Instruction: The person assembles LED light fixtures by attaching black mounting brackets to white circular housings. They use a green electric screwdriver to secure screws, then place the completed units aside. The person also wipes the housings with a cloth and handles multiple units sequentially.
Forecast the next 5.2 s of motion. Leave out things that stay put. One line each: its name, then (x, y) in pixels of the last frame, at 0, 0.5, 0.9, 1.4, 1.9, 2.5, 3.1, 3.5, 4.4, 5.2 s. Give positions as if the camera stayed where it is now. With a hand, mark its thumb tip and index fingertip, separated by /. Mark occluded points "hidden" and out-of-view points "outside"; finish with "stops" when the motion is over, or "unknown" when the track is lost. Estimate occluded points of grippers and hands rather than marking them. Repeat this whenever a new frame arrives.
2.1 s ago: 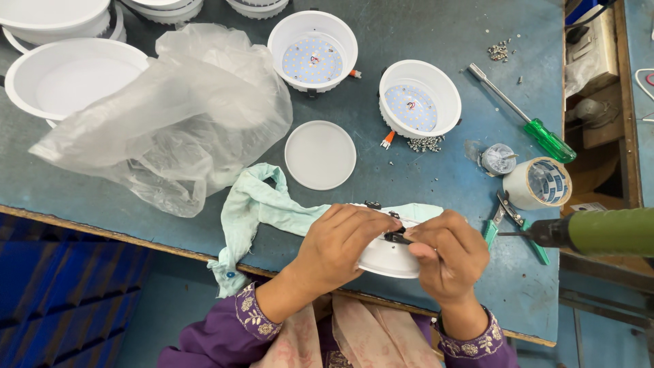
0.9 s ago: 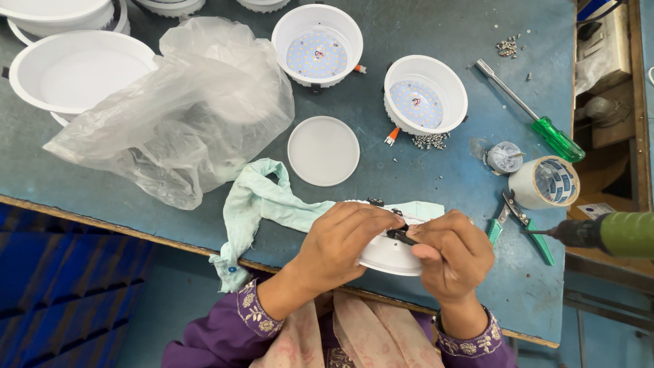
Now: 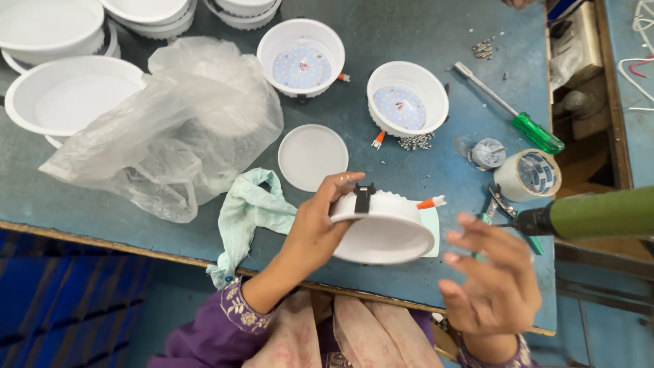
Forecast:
white round light housing with black clips: (381, 227) (374, 214) stops
green electric screwdriver: (593, 217) outside outside outside outside outside outside outside outside outside
white round diffuser cover: (381, 241) (374, 215) stops
thin metal screwdriver bit: (504, 225) (549, 206) (571, 197) (545, 231) (518, 267) (437, 311) (393, 59) (422, 2) hidden hidden
dark screwdriver bit: (447, 89) (447, 89) (447, 89) (447, 89) (447, 89) (447, 89) (447, 89) (447, 89) (437, 142) (426, 212)
left hand: (355, 220)/(354, 179) (377, 202)/(379, 163) (478, 212)/(489, 182) (540, 252)/(541, 242) (500, 269)/(507, 274) (422, 316)/(430, 317) (386, 52)/(383, 39) (445, 74)/(466, 73) (439, 151)/(448, 142) (420, 220)/(417, 183)
right hand: (440, 273)/(453, 248) (572, 212)/(569, 164) outside (566, 256)/(591, 238) (551, 268)/(590, 260) (569, 290)/(589, 267) (547, 302)/(563, 304) (557, 313)/(582, 308) (522, 239)/(550, 229) (497, 222)/(522, 220)

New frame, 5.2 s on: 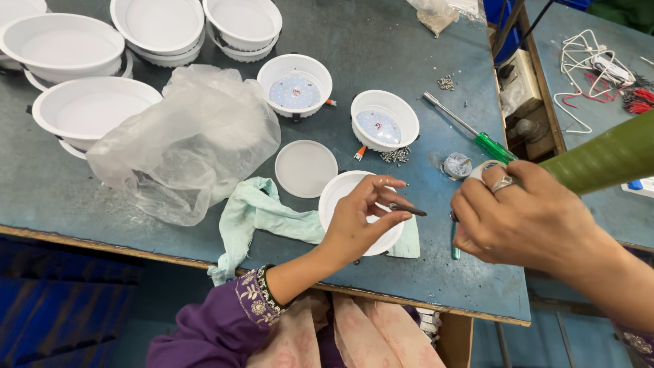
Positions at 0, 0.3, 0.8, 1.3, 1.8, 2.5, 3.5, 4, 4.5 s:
white round light housing with black clips: (360, 213) (360, 213) (360, 213) (360, 213) (360, 213) (360, 213) (360, 213) (372, 221) (385, 204)
green electric screwdriver: (582, 166) (577, 169) (575, 166) (569, 175) (592, 158) (577, 172) (507, 186) stops
white round diffuser cover: (360, 213) (360, 213) (360, 213) (360, 213) (360, 213) (360, 213) (360, 213) (372, 221) hidden
dark screwdriver bit: (410, 210) (410, 211) (410, 208) (407, 203) (440, 231) hidden (466, 222) stops
left hand: (405, 216)/(400, 185) (410, 216)/(399, 200) (399, 211)/(399, 194) (402, 207)/(404, 187) (431, 241)/(432, 217) (427, 237)/(424, 185) (346, 184)/(338, 164) (374, 191)/(375, 178) (381, 207)/(408, 192)
right hand: (468, 208)/(487, 204) (466, 213)/(488, 211) (458, 216)/(471, 203) (439, 242)/(429, 212) (456, 220)/(455, 189) (448, 237)/(435, 203) (439, 344)/(401, 319) (426, 299)/(407, 268) (416, 214)/(426, 174)

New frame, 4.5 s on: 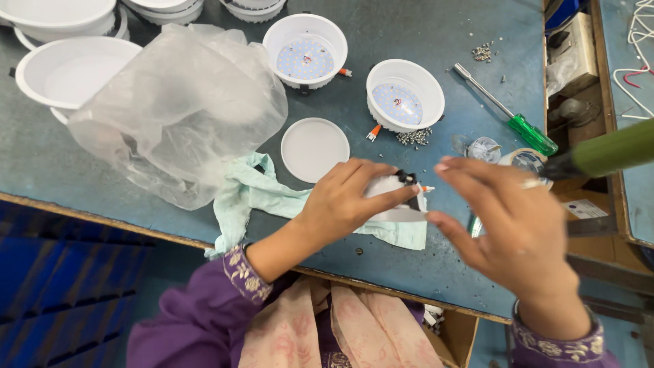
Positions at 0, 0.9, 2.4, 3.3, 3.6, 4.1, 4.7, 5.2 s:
white round light housing with black clips: (391, 199) (371, 237) (371, 222) (366, 225) stops
left hand: (389, 198)/(421, 185) (361, 237)/(371, 213) (346, 225)/(366, 208) (363, 229)/(357, 207) (365, 230)/(356, 211) (358, 234)/(355, 215) (355, 232)/(354, 216) (351, 232)/(356, 217)
right hand: (427, 212)/(443, 167) (385, 243)/(387, 210) (395, 205)/(385, 199) (392, 213)/(383, 206) (390, 215)/(381, 208) (387, 224)/(379, 211) (389, 221)/(382, 210) (392, 220)/(382, 209)

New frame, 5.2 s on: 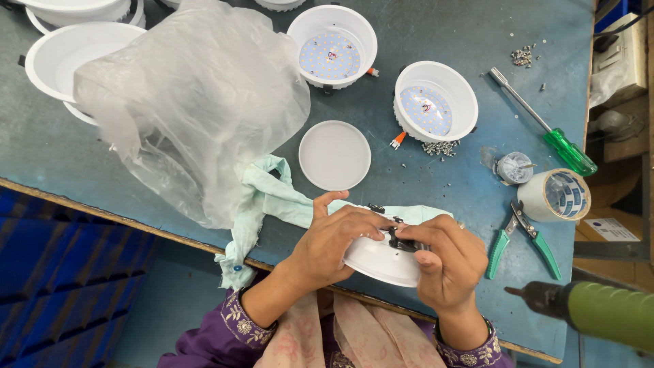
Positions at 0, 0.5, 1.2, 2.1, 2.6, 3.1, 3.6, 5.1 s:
white round light housing with black clips: (386, 256) (387, 254) (386, 254) (388, 253) (387, 255) (387, 256) (388, 256) (395, 220)
left hand: (367, 246)/(375, 235) (366, 246)/(378, 238) (375, 249)/(373, 226) (383, 244)/(377, 230) (382, 246)/(377, 233) (383, 245)/(377, 233) (383, 245)/(379, 236) (388, 243)/(367, 220)
right hand: (417, 249)/(404, 229) (421, 245)/(407, 228) (423, 247)/(407, 229) (416, 249)/(406, 226) (414, 251)/(404, 228) (417, 252)/(405, 228) (419, 251)/(407, 229) (456, 200)/(430, 198)

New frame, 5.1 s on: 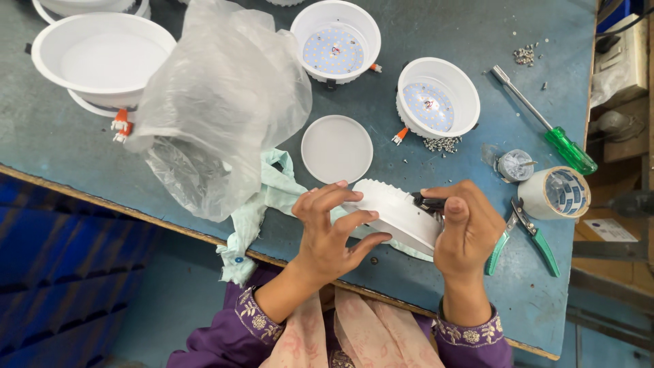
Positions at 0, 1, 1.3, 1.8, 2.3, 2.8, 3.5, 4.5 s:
white round light housing with black clips: (396, 215) (384, 229) (390, 220) (396, 217) (398, 219) (398, 218) (397, 219) (384, 237)
white round diffuser cover: hidden hidden hidden (376, 245) (387, 248) (398, 265) (388, 232) hidden
left hand: (388, 238)/(368, 214) (385, 251)/(368, 229) (390, 251)/(363, 221) (365, 244)/(357, 220) (355, 241)/(362, 215) (367, 244)/(373, 233) (376, 225)/(373, 218) (372, 223)/(376, 203)
right hand: (458, 195)/(432, 193) (424, 214)/(410, 208) (452, 210)/(429, 203) (463, 205)/(438, 199) (473, 205)/(445, 197) (477, 205)/(448, 197) (460, 208)/(436, 198) (405, 249)/(407, 217)

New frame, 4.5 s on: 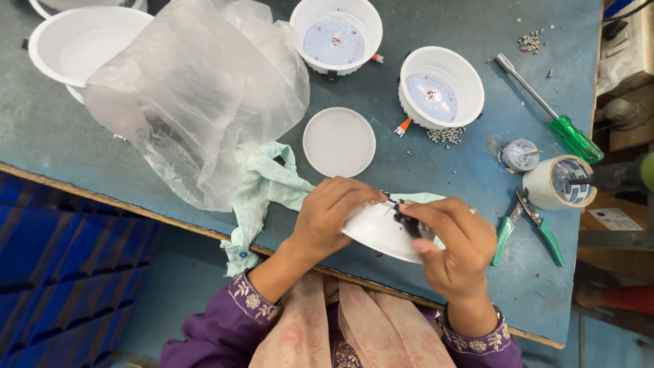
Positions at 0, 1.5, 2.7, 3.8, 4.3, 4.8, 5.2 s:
white round light housing with black clips: (388, 229) (400, 238) (392, 246) (402, 237) (406, 230) (403, 226) (402, 223)
left hand: (376, 215)/(379, 194) (378, 237)/(404, 209) (366, 238)/(400, 199) (374, 233)/(412, 191) (390, 226)/(423, 182) (402, 228)/(430, 178) (407, 229)/(434, 178)
right hand: (410, 240)/(410, 208) (423, 221)/(423, 218) (405, 213)/(418, 198) (445, 152)/(447, 147) (447, 228)/(443, 221) (421, 236)/(426, 222) (428, 230)/(429, 214)

